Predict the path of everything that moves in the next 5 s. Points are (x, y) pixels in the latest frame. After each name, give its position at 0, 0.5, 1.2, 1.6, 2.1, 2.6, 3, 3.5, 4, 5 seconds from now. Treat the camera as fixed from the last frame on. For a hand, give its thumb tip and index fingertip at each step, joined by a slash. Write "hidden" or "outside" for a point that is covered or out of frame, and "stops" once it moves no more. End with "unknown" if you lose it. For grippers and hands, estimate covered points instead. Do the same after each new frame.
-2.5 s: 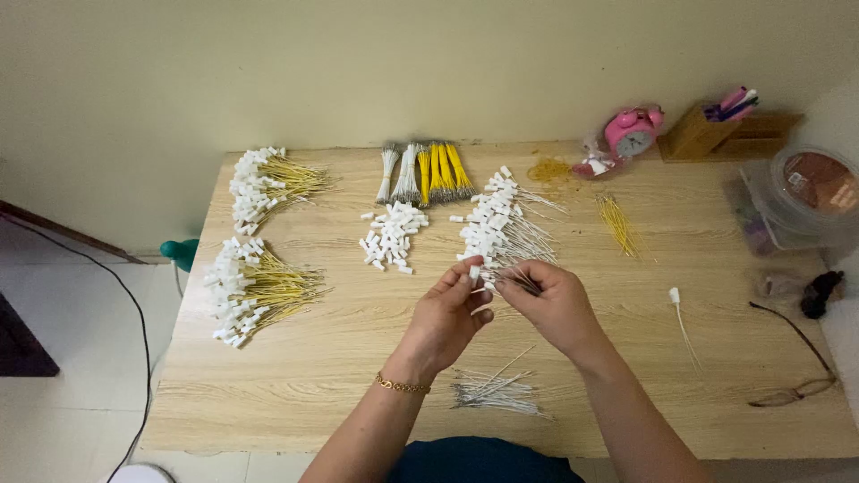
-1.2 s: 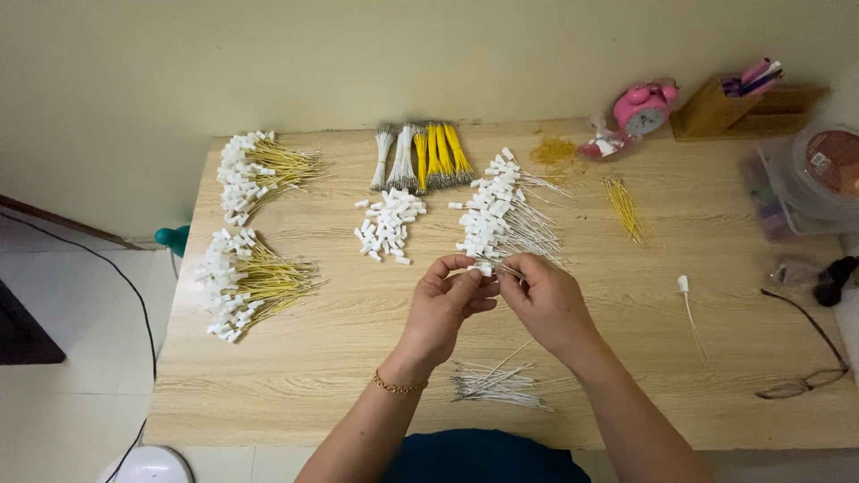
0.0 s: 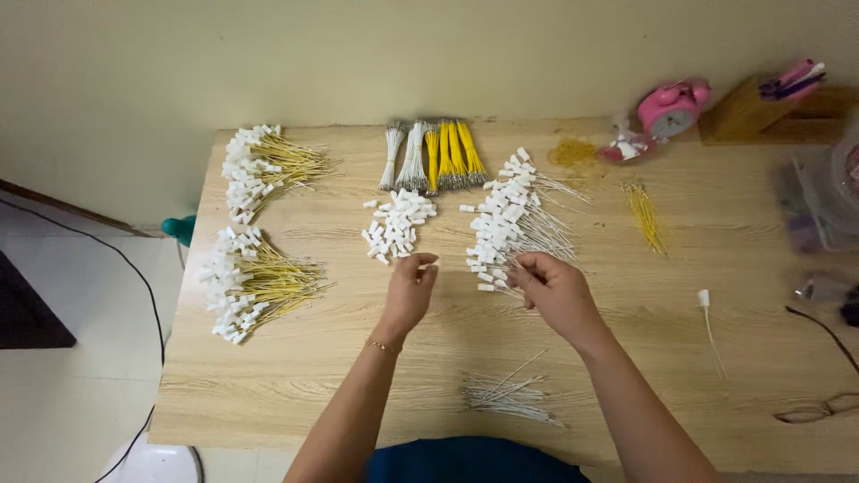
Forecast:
small bunch of white wires: (529, 271) (541, 285) (543, 305) (533, 297) (533, 288) (534, 288) (538, 287) (536, 308) (547, 309) (518, 295)
white plastic connector: (428, 266) (487, 289) (507, 306) (503, 298) (489, 282) (479, 309) stops
left hand: (436, 270)/(436, 259) (473, 268)/(488, 266) (487, 282)/(495, 281) (487, 280)/(492, 282) (486, 284)/(485, 280) (423, 259)/(405, 253) (427, 264)/(424, 255) (494, 298)/(496, 289) (488, 304)/(493, 284) (463, 276)/(461, 267)
right hand: (515, 276)/(510, 266) (518, 291)/(517, 281) (524, 314)/(519, 302) (514, 307)/(515, 301) (531, 293)/(526, 287) (522, 293)/(521, 287) (521, 294)/(522, 288) (521, 314)/(512, 305) (526, 323)/(524, 309) (508, 302)/(506, 299)

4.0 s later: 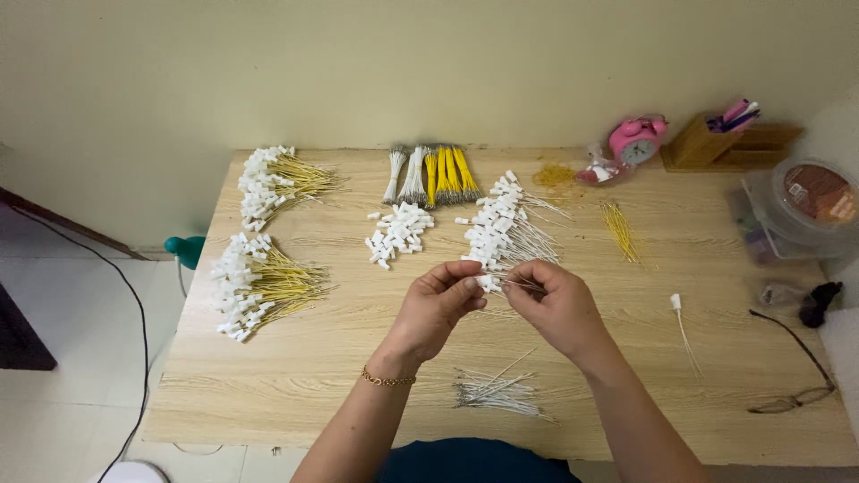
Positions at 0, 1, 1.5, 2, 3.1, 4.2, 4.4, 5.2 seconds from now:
small bunch of white wires: (525, 284) (501, 288) (505, 293) (514, 275) (517, 279) (500, 277) (502, 270) (516, 285)
white plastic connector: hidden hidden (375, 270) (448, 250) (483, 270) (472, 288) (472, 288) hidden
left hand: (475, 281)/(479, 266) (452, 275)/(450, 269) (383, 271)/(370, 275) (450, 255)/(450, 240) (481, 272)/(476, 262) (382, 267)/(377, 265) (412, 256)/(409, 248) (464, 270)/(478, 267)
right hand: (507, 296)/(506, 286) (492, 294)/(490, 292) (501, 295)/(493, 289) (494, 281)/(493, 272) (508, 282)/(504, 277) (494, 281)/(496, 272) (490, 270)/(488, 266) (513, 288)/(505, 285)

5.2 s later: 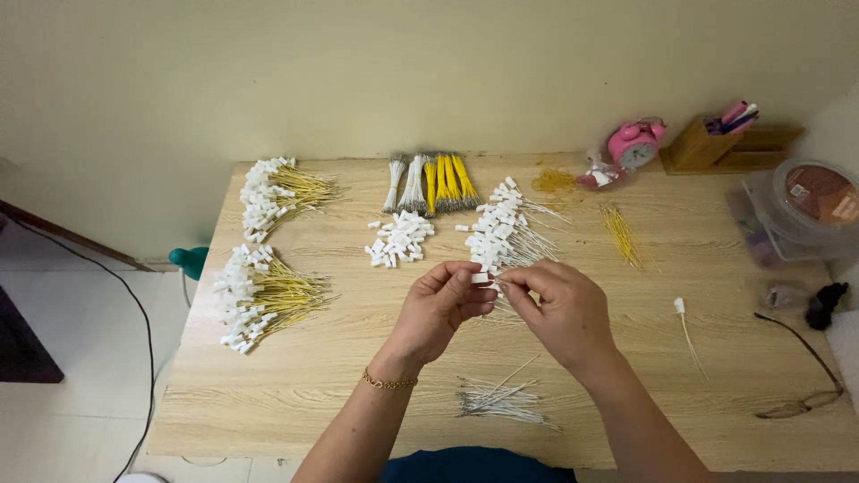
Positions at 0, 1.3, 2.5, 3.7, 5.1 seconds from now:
thick bunch of white wires: (499, 396) (499, 396) (507, 309) (523, 294) (504, 282)
left hand: (463, 270)/(477, 267) (486, 278)/(484, 273) (477, 331)/(459, 297) (477, 303)/(483, 295) (368, 258)/(363, 256)
right hand: (511, 287)/(502, 284) (497, 335)/(495, 321) (513, 321)/(509, 324) (521, 309)/(514, 315) (497, 294)/(493, 293)

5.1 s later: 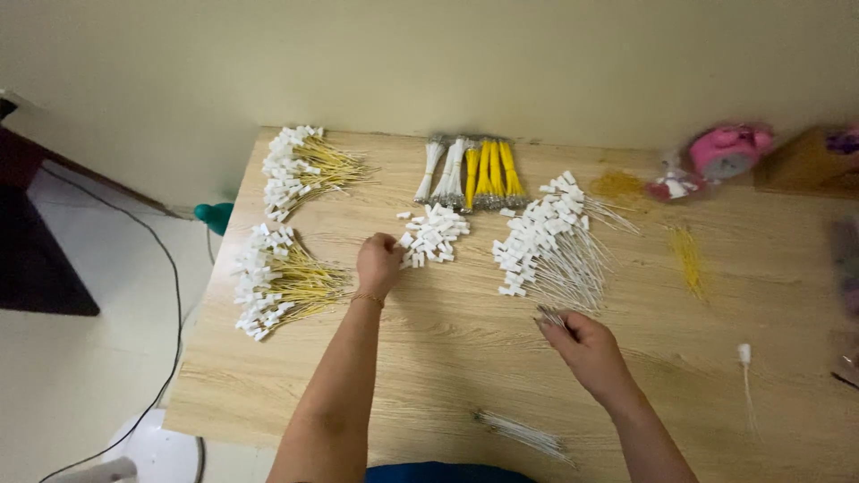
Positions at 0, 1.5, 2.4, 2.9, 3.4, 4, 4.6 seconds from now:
thick bunch of white wires: (557, 321) (580, 365) (531, 328) (550, 314) (592, 327) (589, 351) (596, 357)
white plastic connector: (399, 244) (547, 363) (517, 327) (519, 319) (519, 319) hidden hidden
white plastic connector: hidden hidden hidden hidden (481, 287) (539, 329) (527, 325)
left hand: (399, 250)/(394, 246) (531, 324)/(527, 332) (509, 311)/(504, 318) (435, 264)/(420, 256) (491, 302)/(490, 280) (534, 337)/(537, 313) (525, 334)/(521, 302)
right hand: (546, 329)/(540, 323) (566, 370)/(559, 361) (525, 338)/(527, 338) (545, 321)/(540, 317) (559, 330)/(563, 322) (562, 354)/(558, 341) (569, 360)/(572, 356)

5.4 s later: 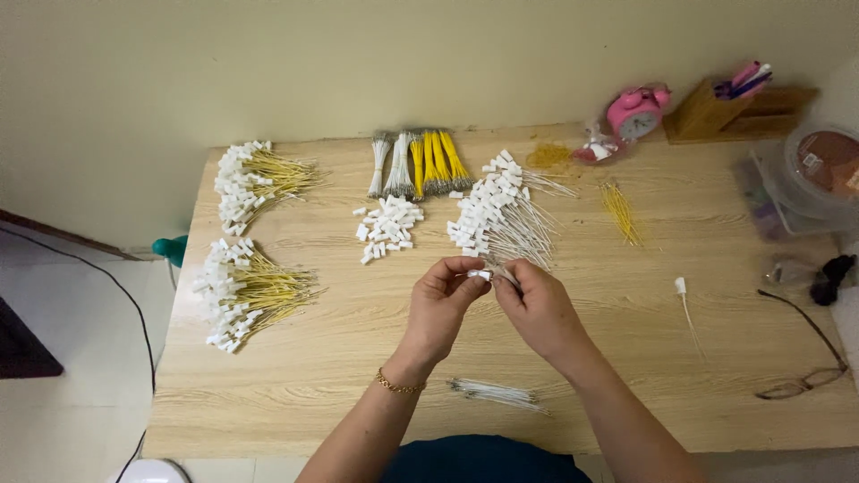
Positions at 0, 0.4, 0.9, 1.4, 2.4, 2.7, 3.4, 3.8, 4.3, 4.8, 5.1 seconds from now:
thick bunch of white wires: (507, 276) (493, 277) (503, 274) (521, 258) (530, 263) (532, 272) (519, 282) (507, 275) (494, 281) (510, 266) (520, 263)
white plastic connector: hidden hidden hidden (479, 251) (492, 272) (487, 275) (478, 272) (481, 272) (469, 289) stops
left hand: (481, 280)/(477, 263) (477, 280)/(471, 263) (402, 262)/(406, 259) (477, 256)/(478, 241) (484, 267)/(488, 267) (475, 261)/(482, 255) (462, 257)/(466, 269) (472, 257)/(470, 270) (422, 253)/(412, 256) (394, 259)/(390, 250) (447, 261)/(447, 244)
right hand: (496, 285)/(497, 282) (490, 289)/(495, 293) (498, 283)/(496, 281) (500, 267)/(503, 262) (514, 263)/(511, 264) (505, 277)/(506, 278) (495, 283)/(498, 286) (496, 279)/(494, 285) (489, 288)/(489, 292) (500, 272)/(500, 259) (498, 273)/(498, 268)

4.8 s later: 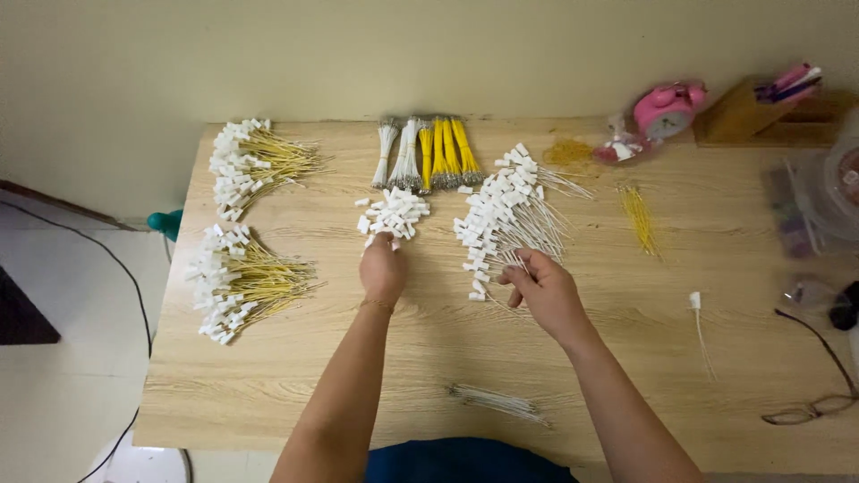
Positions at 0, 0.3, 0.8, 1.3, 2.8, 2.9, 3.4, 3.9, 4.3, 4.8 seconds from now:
thick bunch of white wires: (521, 266) (532, 266) (532, 269) (533, 260) (523, 274) (522, 273) (499, 281) (511, 269) (530, 263) (526, 269)
white plastic connector: hidden (451, 250) (493, 259) (495, 276) (490, 264) (490, 265) (474, 300) (474, 300) (474, 300) hidden
white plastic connector: hidden hidden hidden hidden hidden hidden (368, 250) (370, 251) (453, 254) (492, 273)
left hand: (396, 248)/(392, 238) (455, 259)/(455, 240) (488, 260)/(492, 257) (487, 259)/(491, 259) (475, 256)/(477, 255) (477, 257)/(478, 256) (448, 254)/(436, 247) (374, 260)/(370, 253) (457, 259)/(456, 242) (487, 263)/(490, 261)
right hand: (510, 272)/(510, 257) (508, 276)/(509, 270) (514, 277)/(511, 269) (521, 264)/(518, 270) (510, 286)/(507, 283) (508, 285)/(504, 283) (497, 290)/(497, 289) (505, 278)/(504, 264) (507, 270)/(510, 263) (506, 279)/(505, 271)

